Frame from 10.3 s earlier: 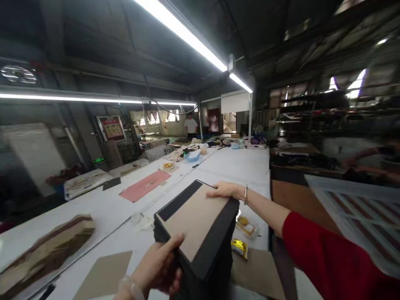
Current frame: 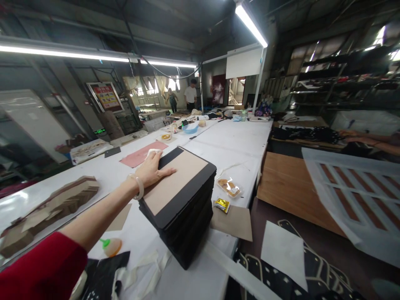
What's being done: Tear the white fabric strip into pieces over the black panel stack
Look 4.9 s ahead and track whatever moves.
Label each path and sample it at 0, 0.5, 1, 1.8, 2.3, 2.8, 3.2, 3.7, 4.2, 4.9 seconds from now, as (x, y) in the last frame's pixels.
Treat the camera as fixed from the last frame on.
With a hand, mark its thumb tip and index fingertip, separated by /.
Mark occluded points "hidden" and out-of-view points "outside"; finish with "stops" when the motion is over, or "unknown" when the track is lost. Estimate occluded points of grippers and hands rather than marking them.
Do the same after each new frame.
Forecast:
white fabric strip: (234, 268) (206, 269) (210, 193) (163, 164) (166, 164) (164, 165) (163, 159) (150, 152) (153, 149) (155, 148)
left hand: (176, 169)/(165, 152) (172, 170)/(161, 150) (169, 171)/(160, 149) (152, 149)/(152, 155) (144, 146)/(148, 150) (151, 138)/(156, 135) (144, 140)/(149, 130) (146, 147)/(151, 152) unknown

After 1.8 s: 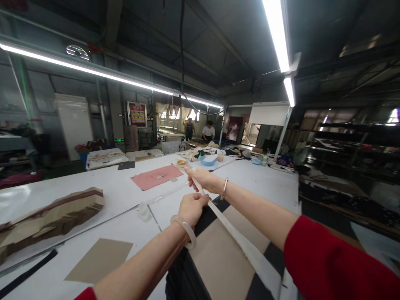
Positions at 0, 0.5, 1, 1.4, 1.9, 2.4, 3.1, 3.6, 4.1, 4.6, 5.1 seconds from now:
white fabric strip: (225, 223) (234, 226) (238, 231) (228, 216) (207, 199) (207, 193) (208, 192) (209, 189) (212, 194) (214, 204) (209, 207)
left hand: (212, 195)/(210, 203) (205, 190)/(205, 194) (219, 185)/(222, 181) (210, 185)/(208, 170) (205, 190)/(206, 197) unknown
right hand: (187, 168)/(193, 178) (212, 198)/(212, 208) unknown

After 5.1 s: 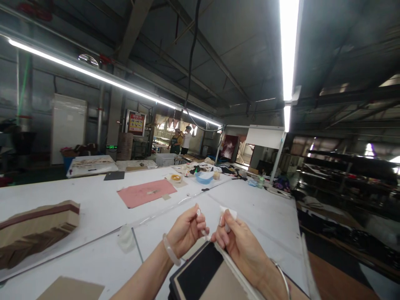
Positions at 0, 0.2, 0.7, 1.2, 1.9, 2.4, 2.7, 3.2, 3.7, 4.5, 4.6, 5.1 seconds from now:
white fabric strip: (220, 248) (219, 250) (219, 253) (219, 248) (218, 246) (223, 255) (224, 257) (223, 265) (216, 260) (219, 245) (219, 242) (218, 254)
left hand: (198, 205)/(200, 216) (199, 205)/(195, 215) (195, 207)/(188, 217) (196, 206)/(189, 217) (195, 208)/(189, 219) (211, 224)/(201, 230) (222, 246)/(210, 246) (215, 234)/(210, 247) (210, 231)/(206, 242) (227, 213)/(221, 216) (220, 223)/(217, 218) (204, 259)/(205, 255)
right hand: (224, 209)/(221, 224) (225, 212)/(222, 231) (227, 216)/(224, 237) (233, 220)/(231, 240) (235, 218)/(233, 238) (238, 217)/(235, 236) (215, 200)/(216, 216) (222, 218)/(226, 222) (206, 241)/(209, 246) (202, 241)/(206, 249) (203, 240)/(206, 248) (207, 253)/(207, 246)

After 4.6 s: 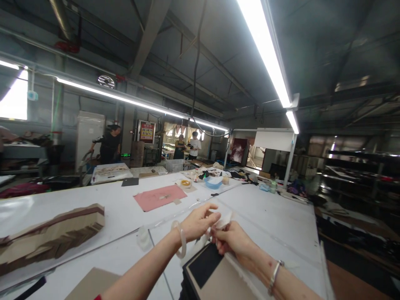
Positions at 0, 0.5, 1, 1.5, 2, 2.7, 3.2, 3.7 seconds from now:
white fabric strip: (222, 233) (221, 242) (220, 238) (219, 241) (208, 244) stops
left hand: (222, 217)/(221, 215) (210, 245)/(212, 244) (210, 243)/(212, 239) (210, 241)/(210, 240) (209, 237)/(210, 236) (208, 235)/(211, 234) (211, 234)/(210, 236) (214, 234)/(210, 236)
right hand: (209, 231)/(212, 239) (212, 240)/(213, 236) (213, 237)/(214, 232) (218, 239)/(214, 232) (217, 235)/(206, 236) (220, 238)/(206, 237) stops

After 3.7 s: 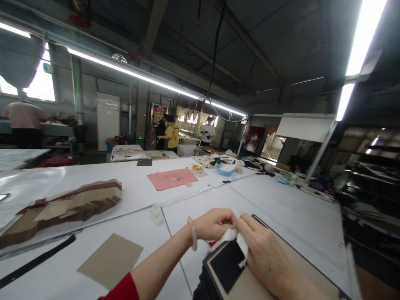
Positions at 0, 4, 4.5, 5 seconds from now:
white fabric strip: (236, 240) hidden (213, 229) hidden
white fabric strip: hidden (273, 284) (300, 266) outside
right hand: (250, 237)/(235, 236) (257, 281)/(256, 283) (297, 224)/(295, 229) (278, 270)/(282, 288)

